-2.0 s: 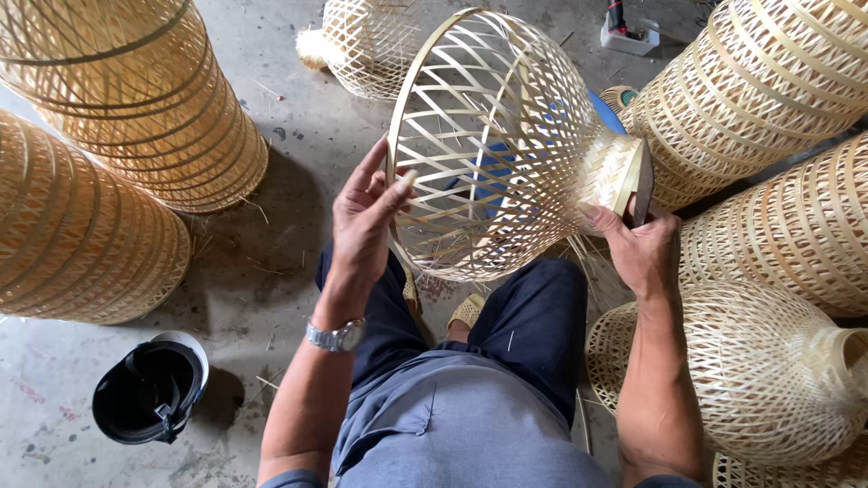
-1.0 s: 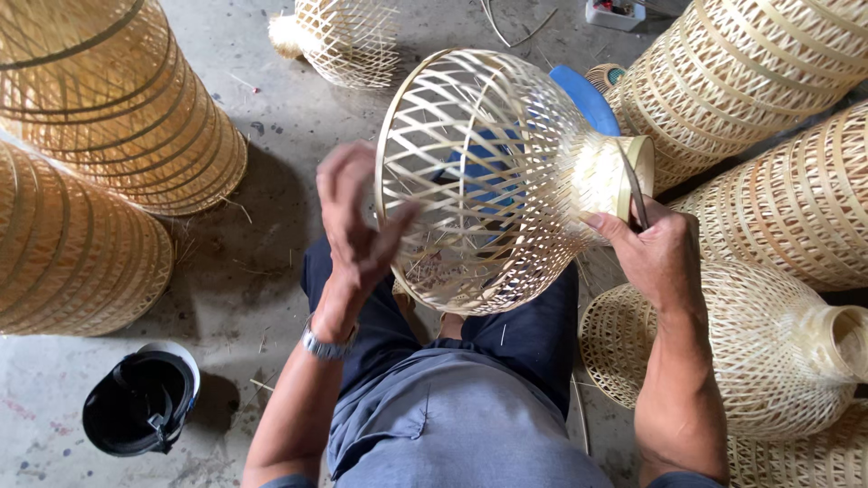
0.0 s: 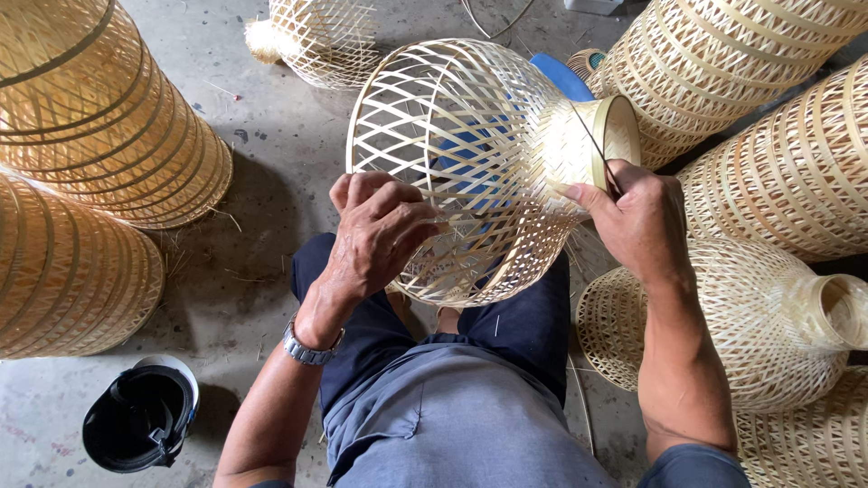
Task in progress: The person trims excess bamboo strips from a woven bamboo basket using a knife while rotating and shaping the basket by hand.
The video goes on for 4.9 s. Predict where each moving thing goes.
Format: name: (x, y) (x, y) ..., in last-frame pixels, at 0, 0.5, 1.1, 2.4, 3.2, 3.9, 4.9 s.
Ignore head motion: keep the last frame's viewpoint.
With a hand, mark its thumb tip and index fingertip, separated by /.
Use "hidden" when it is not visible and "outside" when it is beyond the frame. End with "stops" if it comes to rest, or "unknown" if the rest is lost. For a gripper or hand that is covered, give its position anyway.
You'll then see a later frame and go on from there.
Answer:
woven bamboo basket: (486, 171) (486, 155) (495, 161) (497, 153) (500, 136) (492, 160) (498, 140)
knife with wooden handle: (613, 179) (622, 173) (617, 144) (653, 196) (647, 227) (628, 228) (639, 220)
left hand: (437, 234)/(434, 211) (368, 217)/(370, 192) (378, 186)/(380, 160) (385, 232)/(389, 211) (379, 233)/(369, 200) (391, 195)/(391, 179) (375, 188)/(376, 158)
right hand: (570, 185)/(592, 186) (571, 178)/(589, 173) (574, 160)/(601, 169) (599, 190)/(601, 182) (602, 215)/(608, 233) (586, 217)/(586, 220) (590, 207)/(596, 208)

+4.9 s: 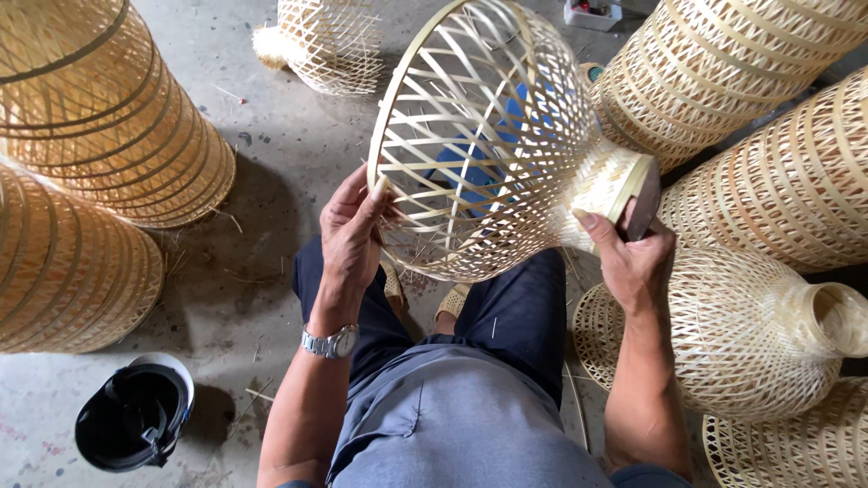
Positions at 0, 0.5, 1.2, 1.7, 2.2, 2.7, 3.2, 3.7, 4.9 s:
woven bamboo basket: (499, 146) (498, 151) (509, 148) (504, 156) (483, 155) (463, 144) (467, 146) (465, 145) (435, 147)
knife with wooden handle: (635, 228) (631, 239) (648, 246) (645, 242) (613, 243) (543, 247) (548, 251) (538, 255) (526, 215)
left hand: (378, 190)/(379, 161) (379, 196)/(387, 174) (383, 219)/(390, 199) (386, 223)/(399, 198) (392, 226)/(405, 198) (388, 226)/(400, 198) (392, 230)/(405, 200) (396, 231)/(410, 203) (390, 210)/(393, 181)
right hand: (587, 215)/(594, 215) (584, 225)/(590, 225) (599, 232)/(609, 229) (613, 226)/(609, 219) (597, 227)/(597, 184) (479, 258)/(487, 204) (467, 255)/(476, 204) (461, 254)/(466, 200) (453, 201)/(411, 183)

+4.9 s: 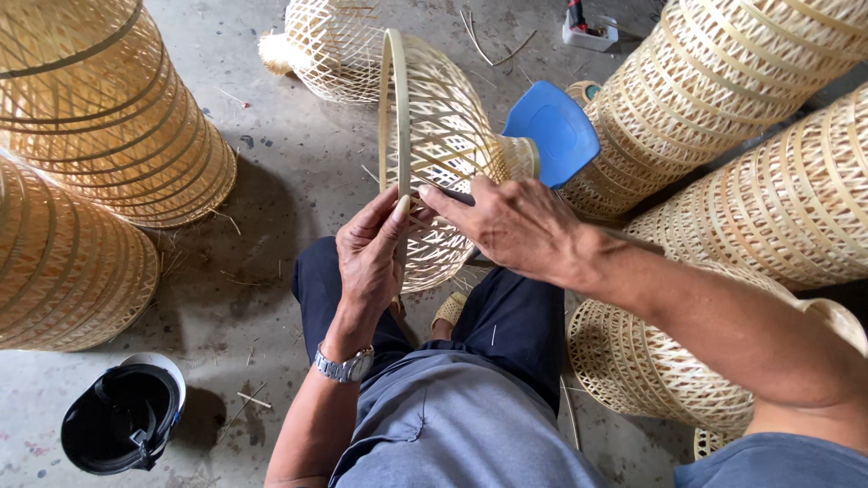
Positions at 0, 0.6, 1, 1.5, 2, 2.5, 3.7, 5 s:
knife with wooden handle: (536, 221) (528, 241) (532, 244) (537, 249) (536, 249) (531, 246) (528, 251) (520, 253)
right hand: (464, 205)/(423, 186) (443, 239)/(427, 176) (440, 252)/(429, 176) (452, 253)/(438, 179) (445, 258)/(430, 182) (456, 234)/(410, 201) (449, 253)/(431, 189) (436, 259)/(412, 195)

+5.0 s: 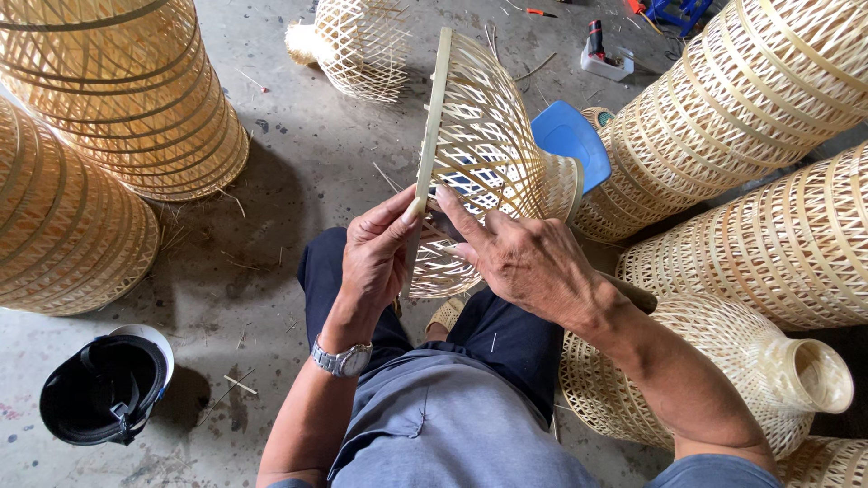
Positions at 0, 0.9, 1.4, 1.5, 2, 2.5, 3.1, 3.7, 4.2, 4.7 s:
woven bamboo basket: (488, 163) (486, 164) (469, 151) (466, 147) (465, 132) (466, 124) (467, 125) (466, 127) (478, 165) (490, 177)
knife with wooden handle: (540, 258) (523, 264) (562, 237) (552, 248) (516, 258) (515, 256) (560, 259) (602, 247) (602, 248) (610, 254)
left hand: (410, 211)/(421, 184) (407, 204)/(418, 178) (380, 201)/(391, 176) (382, 205)/(385, 177) (388, 207)/(387, 183) (399, 210)/(395, 187) (371, 202)/(367, 178) (346, 195)/(344, 173) (378, 189)/(373, 176) (374, 184)/(386, 175)
right hand: (454, 256)/(441, 189) (448, 250)/(427, 204) (530, 203)/(539, 150) (513, 224)/(524, 168) (453, 244)/(456, 169) (460, 235)/(455, 177) (538, 195)/(529, 158) (582, 198)/(577, 193) (568, 206)/(580, 219) (580, 215)/(584, 219)

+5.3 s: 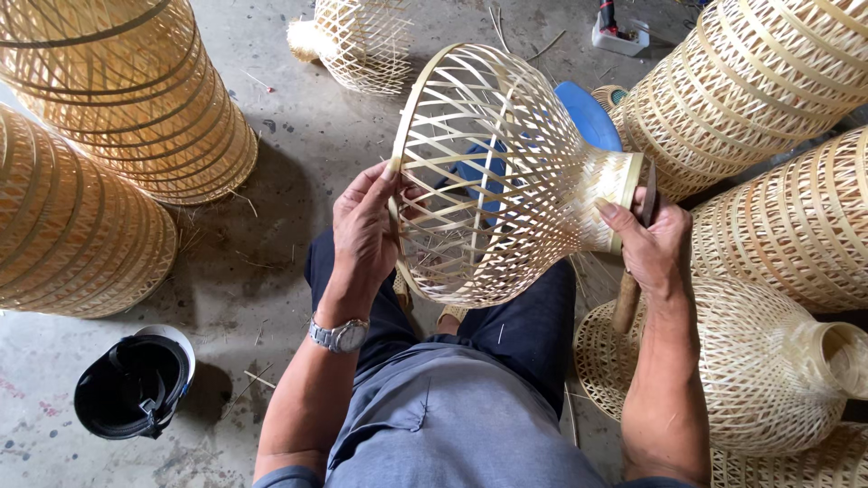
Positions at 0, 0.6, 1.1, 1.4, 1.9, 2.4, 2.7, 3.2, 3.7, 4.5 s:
woven bamboo basket: (509, 176) (519, 179) (443, 144) (443, 142) (422, 149) (419, 154) (428, 145) (465, 133) (490, 131) (498, 135)
knife with wooden handle: (637, 247) (642, 249) (510, 272) (479, 260) (481, 247) (486, 245) (492, 262) (491, 265) (625, 254) (605, 260)
left hand: (385, 172)/(399, 165) (410, 182)/(428, 165) (419, 184)/(429, 163) (417, 187)/(423, 164) (422, 185)/(428, 162) (423, 180)/(431, 159) (418, 180)/(426, 159) (422, 184)/(429, 158) (394, 182)/(413, 161) (380, 195)/(379, 168)
right hand: (605, 206)/(609, 208) (623, 213)/(617, 206) (475, 240)/(489, 186) (448, 237)/(462, 170) (460, 234)/(453, 180) (461, 229)/(451, 178) (462, 223)/(452, 177) (458, 232)/(460, 183) (616, 188)/(632, 169) (591, 213)/(591, 227)

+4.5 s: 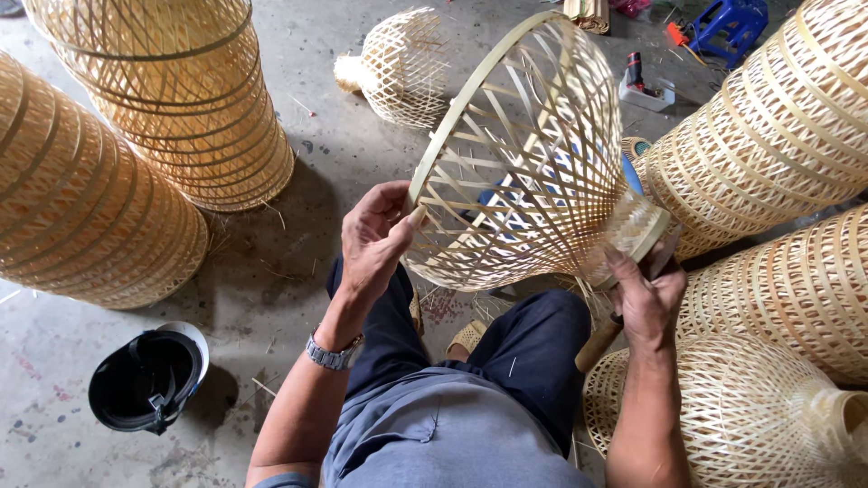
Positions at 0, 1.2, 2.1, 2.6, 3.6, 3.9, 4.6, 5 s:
woven bamboo basket: (532, 169) (545, 191) (544, 195) (555, 202) (550, 200) (545, 197) (555, 151) (510, 117)
knife with wooden handle: (627, 298) (623, 317) (622, 327) (632, 332) (649, 307) (650, 297) (692, 303) (555, 276)
left hand: (415, 214)/(417, 189) (428, 200)/(416, 169) (433, 188)/(443, 172) (446, 190)/(455, 176) (435, 171)/(443, 164) (441, 165)/(450, 171) (458, 174)/(466, 167) (460, 174)/(457, 166)
right hand: (615, 252)/(614, 265) (602, 281)/(605, 283) (597, 295)/(602, 294) (610, 298)/(612, 294) (614, 276)/(624, 273) (613, 278)/(625, 279) (679, 247)/(689, 228) (521, 236)/(524, 197)

